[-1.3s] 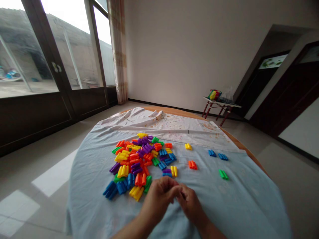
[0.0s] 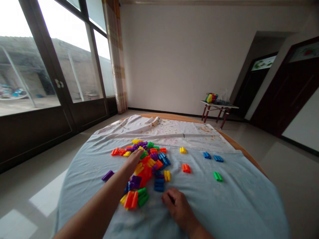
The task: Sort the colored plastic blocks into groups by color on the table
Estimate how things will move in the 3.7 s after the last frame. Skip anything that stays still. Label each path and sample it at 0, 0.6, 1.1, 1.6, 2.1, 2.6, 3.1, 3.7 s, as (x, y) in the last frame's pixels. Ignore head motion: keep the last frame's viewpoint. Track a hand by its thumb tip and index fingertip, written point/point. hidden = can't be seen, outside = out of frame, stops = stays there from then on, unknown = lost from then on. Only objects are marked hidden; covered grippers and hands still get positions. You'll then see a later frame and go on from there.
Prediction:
pile of colored plastic blocks: (142, 170) (140, 174) (141, 173) (136, 173) (140, 165) (145, 163) (144, 162) (137, 161)
orange plastic block: (131, 200) (133, 207) (133, 207) (133, 207) (160, 176) (166, 193) stops
left hand: (143, 149)/(145, 151) (114, 168)/(115, 168) (120, 153)/(126, 153) (112, 164)/(117, 164) (114, 164)/(117, 166) (120, 164)/(121, 166) (122, 163)/(122, 167) (119, 164)/(121, 166)
right hand: (163, 194)/(163, 203) (164, 195)/(163, 204) (164, 194)/(162, 203) (145, 207)/(141, 199) (132, 199)/(134, 191) (167, 176)/(166, 167) (165, 164)/(170, 155) (150, 155)/(155, 150)

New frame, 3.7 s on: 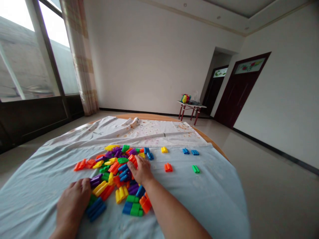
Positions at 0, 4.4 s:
right hand: (130, 162)/(135, 155) (163, 186)/(155, 188)

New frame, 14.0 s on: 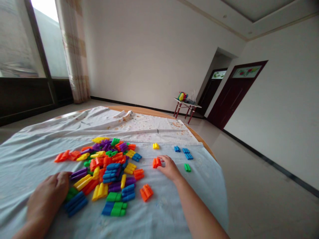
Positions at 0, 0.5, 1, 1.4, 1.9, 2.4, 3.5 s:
orange plastic block: (146, 193) (146, 193) (154, 183) (158, 178) (158, 179) hidden (158, 180)
orange plastic block: (139, 175) (139, 175) (139, 175) (139, 175) (139, 175) (139, 174) (159, 171)
right hand: (159, 167)/(156, 157) (154, 176)/(152, 167) (157, 187)/(151, 175) (160, 181)/(156, 171) (159, 182)/(157, 173) (140, 176)/(139, 171) (163, 178)/(156, 166)

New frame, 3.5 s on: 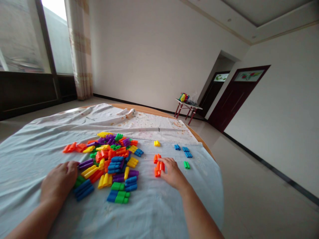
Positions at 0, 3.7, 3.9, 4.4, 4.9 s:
blue plastic block: (131, 184) (177, 145) stops
blue plastic block: (116, 164) (116, 164) (116, 164) (115, 165) (118, 179)
right hand: (163, 172)/(157, 161) (177, 145)/(175, 141) (159, 154)/(156, 151) (114, 172)/(116, 157) (121, 175)/(120, 168)

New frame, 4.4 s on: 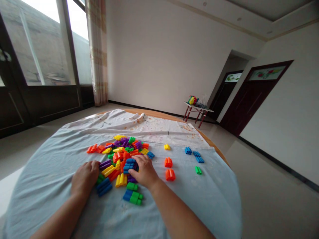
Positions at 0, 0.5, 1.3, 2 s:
blue plastic block: (130, 165) (133, 178) (120, 203) (120, 203)
purple plastic block: hidden hidden (128, 176) (150, 189)
right hand: (129, 172)/(131, 158) (136, 175)/(135, 168) (126, 183)/(123, 170) (151, 198)/(150, 186)

